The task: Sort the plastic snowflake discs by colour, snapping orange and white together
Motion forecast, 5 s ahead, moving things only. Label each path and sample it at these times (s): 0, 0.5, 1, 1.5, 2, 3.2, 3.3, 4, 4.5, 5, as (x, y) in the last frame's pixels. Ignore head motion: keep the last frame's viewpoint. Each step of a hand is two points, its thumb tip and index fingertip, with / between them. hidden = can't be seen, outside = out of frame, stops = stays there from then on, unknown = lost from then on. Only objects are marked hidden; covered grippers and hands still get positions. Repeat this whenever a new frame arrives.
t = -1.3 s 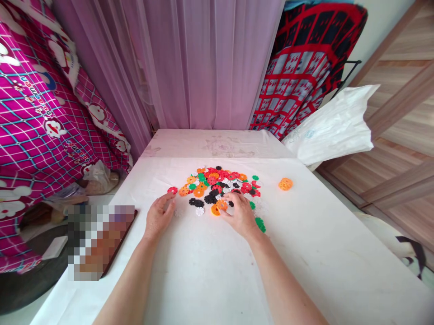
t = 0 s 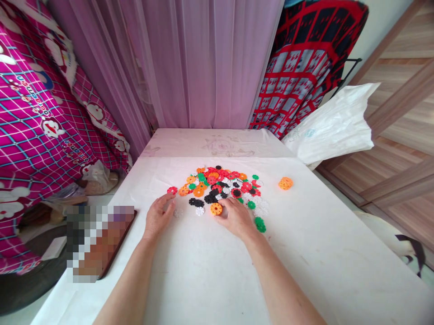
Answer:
orange snowflake disc: hidden hidden hidden hidden (216, 174) (216, 174) (216, 174) (217, 175) (221, 174) (218, 207)
right hand: (217, 215)/(218, 206) (203, 190)/(196, 189) (205, 191)/(206, 184) (220, 181)/(211, 175) (220, 213)/(218, 194) (214, 207)/(212, 194) (217, 192)/(215, 187) (218, 178)/(219, 171) (220, 178)/(221, 167) (222, 214)/(218, 195)

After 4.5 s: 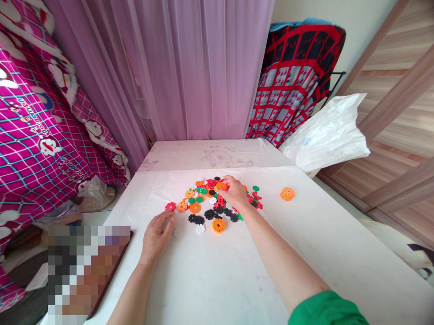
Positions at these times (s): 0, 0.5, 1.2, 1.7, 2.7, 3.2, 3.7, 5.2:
orange snowflake disc: (221, 187) (219, 224) (219, 225) (219, 225) hidden hidden hidden hidden
orange snowflake disc: hidden (218, 189) (218, 189) (218, 189) (219, 223) (218, 223) (217, 225) hidden
orange snowflake disc: (243, 188) (243, 188) (243, 188) (243, 188) (243, 188) (243, 188) (244, 188) (218, 224)
right hand: (220, 191)/(221, 179) (224, 231)/(219, 211) (226, 237)/(222, 216) (224, 199)/(221, 189) (222, 230)/(218, 208) (221, 231)/(216, 208) (246, 190)/(241, 186) (221, 228)/(214, 209)

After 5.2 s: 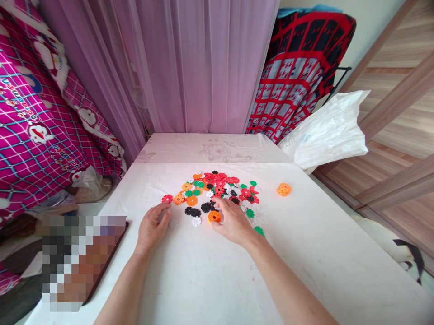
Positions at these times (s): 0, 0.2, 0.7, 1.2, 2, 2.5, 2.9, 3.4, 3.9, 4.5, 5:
orange snowflake disc: (192, 200) (192, 200) (189, 199) (217, 213) (214, 218) stops
left hand: (169, 211)/(171, 206) (168, 210)/(171, 206) (169, 211)/(172, 206) (168, 211)/(172, 206) (169, 211)/(172, 206) (169, 211)/(172, 206) (166, 197)/(168, 195) stops
right hand: (217, 221)/(211, 202) (209, 208)/(203, 202) (189, 203)/(192, 192) (219, 220)/(214, 204) (201, 195)/(192, 193) (226, 193)/(223, 195) (209, 192)/(204, 190) (206, 189)/(205, 181) (209, 190)/(208, 181) (209, 192)/(209, 185) (217, 186)/(213, 191)

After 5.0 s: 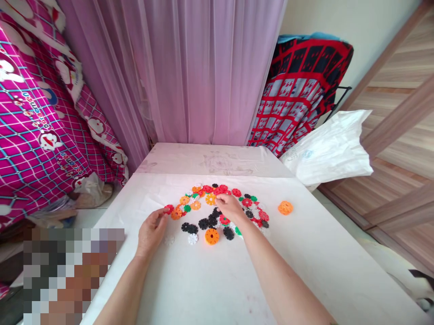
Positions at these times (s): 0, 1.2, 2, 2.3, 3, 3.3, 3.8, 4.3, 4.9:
orange snowflake disc: (211, 200) (212, 234) (213, 235) (213, 235) (213, 235) (213, 235) (213, 235) hidden hidden
orange snowflake disc: hidden hidden hidden hidden hidden (213, 195) (218, 207) (213, 232) (213, 235)
right hand: (217, 202)/(213, 206) (206, 239)/(203, 224) (216, 197)/(213, 194) (222, 194)/(223, 194) (214, 193)/(216, 185) (213, 195)/(215, 184) (219, 206)/(213, 203) (213, 226)/(211, 225) (219, 228)/(217, 220)

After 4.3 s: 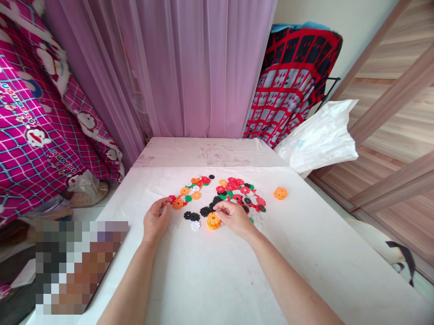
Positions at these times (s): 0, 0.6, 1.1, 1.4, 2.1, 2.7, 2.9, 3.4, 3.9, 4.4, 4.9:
orange snowflake disc: (223, 182) (223, 182) (221, 182) (220, 181) (214, 220) (214, 221) (214, 221) (215, 222) (215, 222) hidden hidden
orange snowflake disc: (196, 195) (196, 195) (196, 195) (196, 195) (196, 195) (196, 195) (196, 195) (196, 195) (200, 195) (215, 218) (214, 221)
right hand: (214, 213)/(212, 212) (220, 214)/(217, 208) (221, 185)/(223, 181) (221, 181)/(218, 182) (214, 215)/(216, 217) (215, 239)/(205, 212) (215, 231)/(205, 214) (204, 202)/(203, 200) (204, 194)/(204, 195) (218, 215)/(220, 215) (218, 198)/(215, 200)

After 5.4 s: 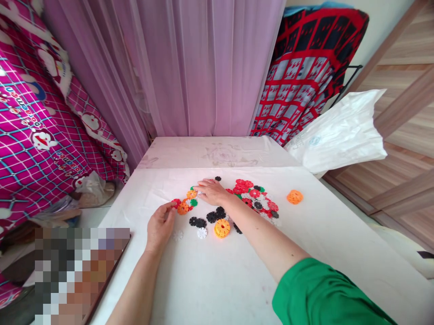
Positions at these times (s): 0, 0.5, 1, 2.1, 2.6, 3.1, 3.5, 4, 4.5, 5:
orange snowflake disc: hidden (220, 195) (220, 195) (217, 190) (216, 188) (224, 224) stops
red snowflake disc: (176, 203) (182, 205) (188, 207) stops
left hand: (174, 207)/(176, 204) (193, 214)/(195, 207) (182, 209)/(183, 204) stops
right hand: (199, 195)/(193, 190) (234, 195)/(226, 195) (229, 190)/(225, 190) (221, 194)/(223, 189) (218, 192)/(214, 185) (231, 231)/(224, 216) (229, 232)/(221, 217) (220, 197)/(212, 197) (226, 193)/(221, 194) (221, 198)/(219, 196)

